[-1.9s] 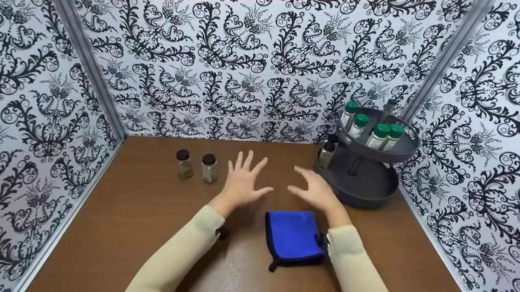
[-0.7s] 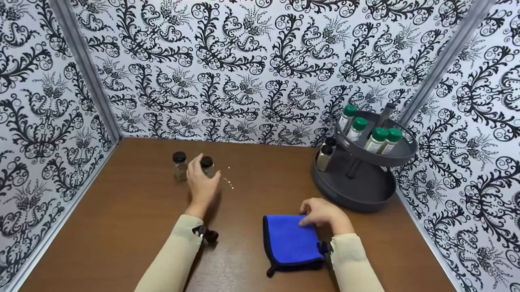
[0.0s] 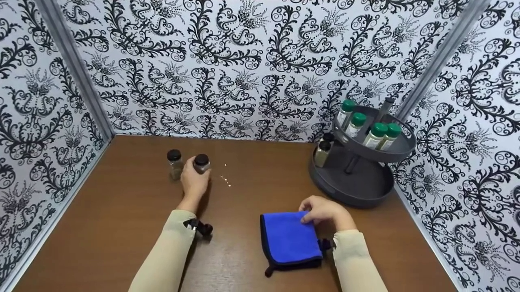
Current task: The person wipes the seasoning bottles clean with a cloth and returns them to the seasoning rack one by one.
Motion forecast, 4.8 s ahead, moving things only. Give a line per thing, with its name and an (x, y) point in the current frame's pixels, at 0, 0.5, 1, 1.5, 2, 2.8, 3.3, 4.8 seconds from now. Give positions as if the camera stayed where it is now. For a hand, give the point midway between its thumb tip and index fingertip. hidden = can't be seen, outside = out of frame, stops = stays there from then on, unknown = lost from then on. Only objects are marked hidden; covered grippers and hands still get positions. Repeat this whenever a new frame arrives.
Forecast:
black-capped glass seasoning bottle: (201, 166) (205, 167) (224, 164) (256, 183) (261, 189) (259, 193) stops
blue cloth with black trim: (290, 238) (285, 229) (279, 198) (284, 181) (282, 184) (270, 197) (269, 199) (271, 202)
left hand: (204, 166) (209, 169) (231, 167) (260, 186) (267, 193) (260, 196) stops
right hand: (303, 222) (298, 212) (298, 189) (300, 178) (292, 181) (277, 191) stops

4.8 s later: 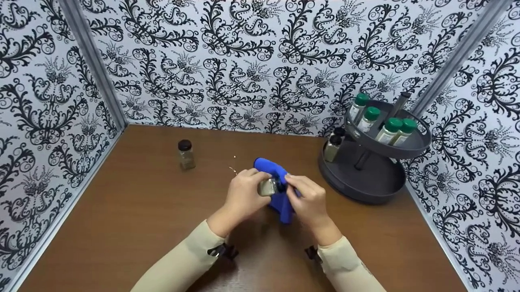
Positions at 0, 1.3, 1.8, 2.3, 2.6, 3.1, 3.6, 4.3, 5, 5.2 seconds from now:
black-capped glass seasoning bottle: (270, 187) (267, 183) (272, 189) (266, 182) (268, 187) (266, 184) (269, 189) (268, 189) (276, 179) (276, 172)
left hand: (271, 188) (269, 185) (274, 191) (269, 185) (272, 189) (269, 187) (274, 191) (273, 192) (280, 183) (280, 176)

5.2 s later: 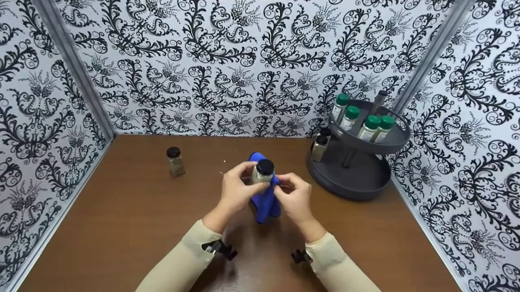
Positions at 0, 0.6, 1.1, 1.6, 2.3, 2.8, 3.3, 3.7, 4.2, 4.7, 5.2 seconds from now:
blue cloth with black trim: (265, 195) (270, 191) (265, 196) (262, 207) (272, 187) (257, 208) (275, 187) (272, 190) (258, 209) (274, 189) (271, 190)
right hand: (275, 184) (279, 180) (273, 187) (270, 188) (278, 182) (267, 191) (281, 182) (277, 185) (270, 193) (281, 182) (277, 186)

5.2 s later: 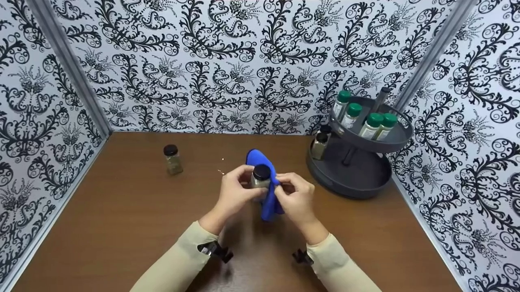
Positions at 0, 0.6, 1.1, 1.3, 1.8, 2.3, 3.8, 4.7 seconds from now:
blue cloth with black trim: (271, 189) (258, 208) (276, 184) (274, 185) (257, 207) (273, 193) (276, 183) (256, 211)
left hand: (265, 183) (259, 175) (269, 185) (268, 184) (258, 174) (267, 183) (269, 185) (259, 177)
right hand: (276, 185) (269, 191) (282, 182) (281, 182) (268, 192) (279, 185) (283, 183) (269, 194)

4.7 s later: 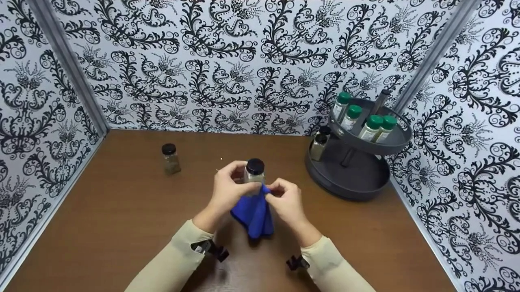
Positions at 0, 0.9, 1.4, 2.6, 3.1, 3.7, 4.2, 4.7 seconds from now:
black-capped glass seasoning bottle: (253, 175) (260, 181) (249, 173) (247, 187) (247, 188) (251, 189) (252, 188) (262, 187)
blue cloth with black trim: (254, 212) (271, 192) (265, 195) (287, 179) (287, 180) (286, 180) (282, 183) (275, 188)
left hand: (258, 177) (264, 183) (252, 175) (249, 190) (243, 180) (250, 190) (253, 191) (263, 190)
right hand: (268, 194) (278, 185) (282, 183) (305, 170) (305, 169) (304, 170) (299, 172) (284, 180)

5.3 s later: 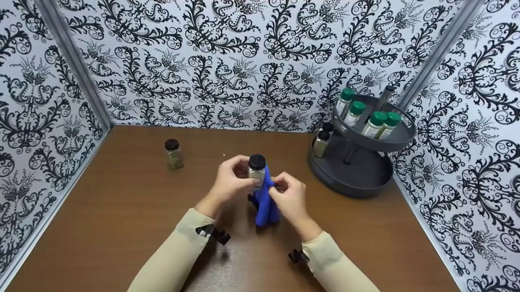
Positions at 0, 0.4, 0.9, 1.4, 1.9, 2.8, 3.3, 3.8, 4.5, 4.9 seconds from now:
black-capped glass seasoning bottle: (257, 171) (261, 176) (264, 179) (259, 172) (267, 180) (266, 180) (263, 175) (260, 171) (262, 175) (257, 168)
blue cloth with black trim: (266, 200) (270, 195) (274, 180) (265, 204) (277, 181) (276, 187) (272, 200) (267, 205) (273, 185) (261, 204)
left hand: (259, 175) (263, 179) (266, 182) (263, 176) (269, 184) (269, 183) (267, 179) (262, 174) (265, 177) (262, 172)
right hand: (273, 188) (278, 182) (280, 181) (273, 187) (283, 179) (282, 179) (278, 186) (273, 186) (278, 183) (273, 188)

